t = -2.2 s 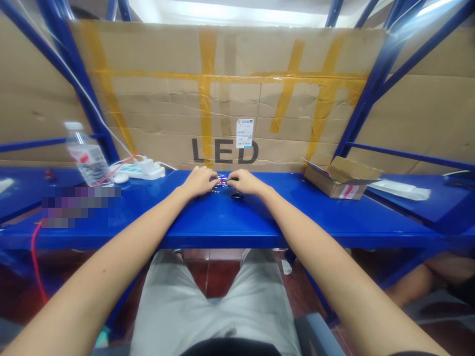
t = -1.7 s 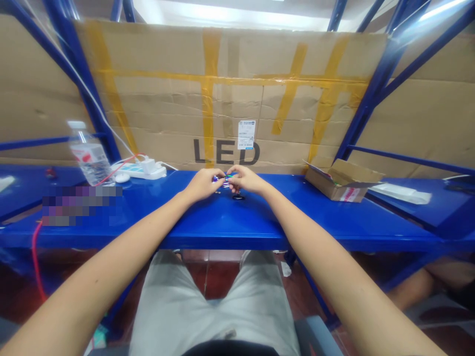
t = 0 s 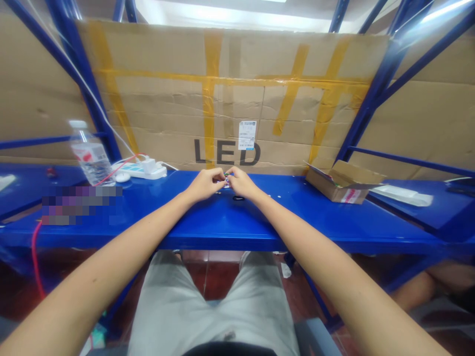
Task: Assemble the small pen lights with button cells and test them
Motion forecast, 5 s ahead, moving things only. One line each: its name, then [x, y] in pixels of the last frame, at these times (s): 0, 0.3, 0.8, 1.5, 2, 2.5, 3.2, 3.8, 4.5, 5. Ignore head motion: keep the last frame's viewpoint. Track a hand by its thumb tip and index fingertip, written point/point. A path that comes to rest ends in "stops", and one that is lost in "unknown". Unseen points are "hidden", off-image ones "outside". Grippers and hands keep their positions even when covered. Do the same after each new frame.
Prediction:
green pen light body: [225, 178] [222, 178] hidden hidden hidden hidden hidden hidden [190, 196] hidden
green carabiner clip: hidden [231, 174] [238, 185] [239, 200] stops
left hand: [228, 183]/[223, 184] [224, 181]/[224, 178] [217, 178]/[219, 177] [217, 179]/[216, 179] [226, 183]/[223, 183] [224, 166]/[224, 182] [201, 172]/[197, 171] [199, 190]/[193, 190] [200, 180]/[201, 183] [211, 187]/[214, 187]
right hand: [229, 177]/[227, 176] [233, 173]/[233, 173] [239, 186]/[238, 186] [239, 201]/[242, 198] [223, 184]/[226, 187] [225, 185]/[227, 183] [239, 180]/[237, 180] [245, 193]/[244, 193] [238, 183]/[234, 186] [228, 189]/[227, 194]

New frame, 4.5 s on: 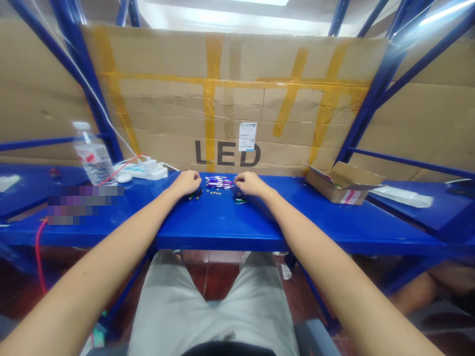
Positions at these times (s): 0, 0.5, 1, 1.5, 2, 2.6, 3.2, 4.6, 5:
dark pen light body: hidden hidden hidden [222, 175] [223, 176] [223, 180] [218, 184] hidden hidden
left hand: [200, 181]/[201, 183] [211, 187]/[215, 187] [213, 188]/[214, 189] [220, 177]/[219, 176] [220, 181]/[221, 181] [223, 182]/[219, 188] [227, 177]/[220, 188] [222, 193]/[225, 196] [224, 195]/[223, 198]
right hand: [238, 184]/[234, 187] [228, 190]/[227, 195] [227, 187]/[225, 187] [229, 176]/[224, 174] [227, 179]/[230, 186] [229, 180]/[226, 185] [229, 175]/[223, 178] [231, 174]/[231, 182] [232, 175]/[232, 182]

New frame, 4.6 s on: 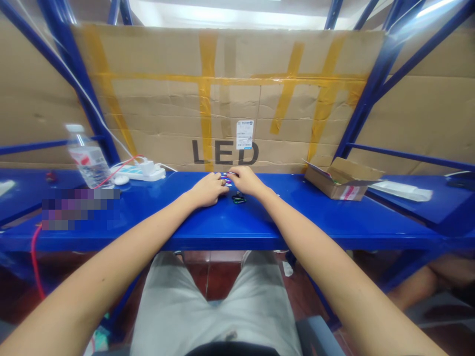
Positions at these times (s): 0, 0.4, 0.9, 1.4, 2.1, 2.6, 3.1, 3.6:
left hand: [221, 193]/[224, 195] [223, 194]/[222, 198] [217, 190]/[219, 193] [228, 197]/[225, 199] [223, 181]/[222, 181] [224, 181]/[224, 180] [225, 176]/[221, 177] [220, 175]/[222, 173]
right hand: [230, 174]/[230, 181] [230, 174]/[230, 181] [230, 174]/[230, 182] [231, 174]/[232, 181] [228, 178]/[233, 185] [224, 181]/[229, 185] [226, 173]/[228, 174] [224, 183]/[226, 182]

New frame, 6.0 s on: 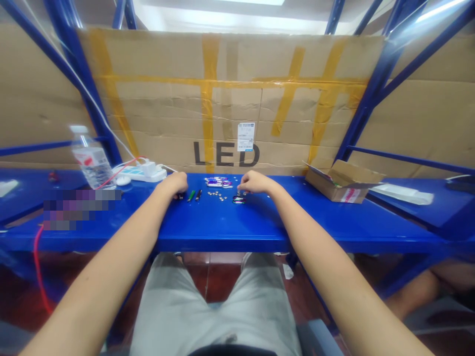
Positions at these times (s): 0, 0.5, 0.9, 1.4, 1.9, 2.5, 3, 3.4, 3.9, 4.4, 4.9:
dark pen light body: [180, 196] [187, 196] [190, 197] hidden hidden hidden hidden hidden hidden hidden hidden
silver pen light body: hidden hidden hidden hidden [222, 181] [218, 178] [223, 180] [221, 179] [222, 178] [220, 182] [214, 189]
left hand: [186, 193]/[185, 190] [196, 195]/[196, 193] [200, 192]/[201, 192] [213, 183]/[219, 184] [220, 181]/[220, 183] [220, 179]/[221, 178] [224, 180]/[220, 187] [223, 180]/[222, 184] [228, 180]/[221, 182] [226, 177]/[223, 183] [212, 194]/[215, 197]
right hand: [239, 188]/[245, 191] [240, 184]/[244, 188] [242, 182]/[244, 187] [237, 184]/[234, 187] [228, 189]/[224, 185] [230, 177]/[226, 180] [230, 178]/[226, 182] [230, 174]/[225, 179] [229, 175]/[225, 179] [230, 174]/[226, 178] [233, 172]/[230, 176]

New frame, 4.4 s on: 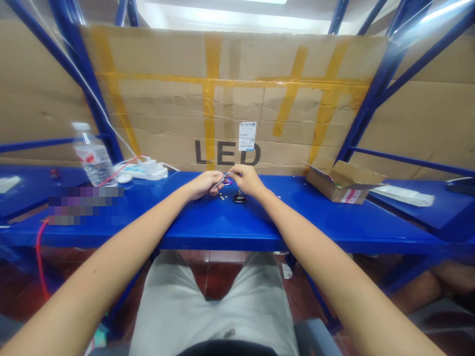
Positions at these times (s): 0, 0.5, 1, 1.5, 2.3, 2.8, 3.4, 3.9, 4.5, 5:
silver pen light body: [221, 181] [215, 188] hidden hidden hidden [224, 177] [223, 174] [221, 175] [206, 168] [214, 171]
silver carabiner clip: [229, 173] [235, 172] [234, 172] [234, 172] [234, 173] [230, 176] [229, 175] [226, 181] [234, 178] [244, 178]
left hand: [227, 176]/[224, 182] [213, 193]/[216, 196] [211, 193]/[217, 196] [208, 192]/[215, 196] [211, 178]/[214, 177] [227, 179]/[226, 177] [226, 175]/[225, 173] [227, 177]/[225, 174] [211, 172]/[211, 171] [232, 186]/[233, 186]
right hand: [231, 173]/[227, 177] [234, 171]/[231, 175] [233, 171]/[231, 176] [233, 171]/[232, 176] [233, 172]/[231, 176] [226, 179]/[228, 180] [229, 174]/[231, 173] [227, 181]/[231, 179] [236, 177]/[238, 178] [245, 178]/[246, 178]

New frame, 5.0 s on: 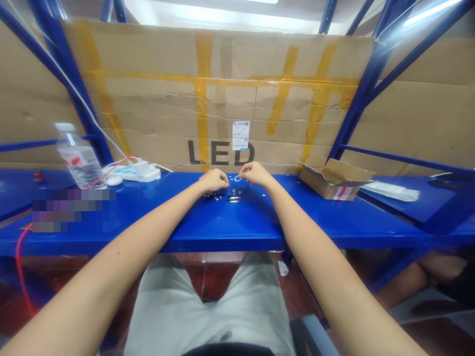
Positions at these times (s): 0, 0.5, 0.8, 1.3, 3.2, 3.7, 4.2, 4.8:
silver pen light body: [207, 172] [214, 174] [176, 190] [183, 193] [186, 193] [186, 193] [186, 193] hidden
silver carabiner clip: [237, 178] [233, 195] [232, 198] stops
purple pen light: [207, 183] [207, 183] [207, 183] [207, 183] [223, 166] [222, 167] [218, 169] [221, 172]
left hand: [226, 187]/[227, 186] [215, 179]/[219, 178] [180, 184]/[180, 180] [188, 187]/[188, 188] unknown
right hand: [239, 178]/[240, 178] [234, 194]/[236, 194] [234, 197]/[235, 196] [234, 184]/[238, 187] [225, 171]/[228, 178] [224, 172]/[228, 178] [220, 169]/[224, 178] [221, 175]/[229, 177]

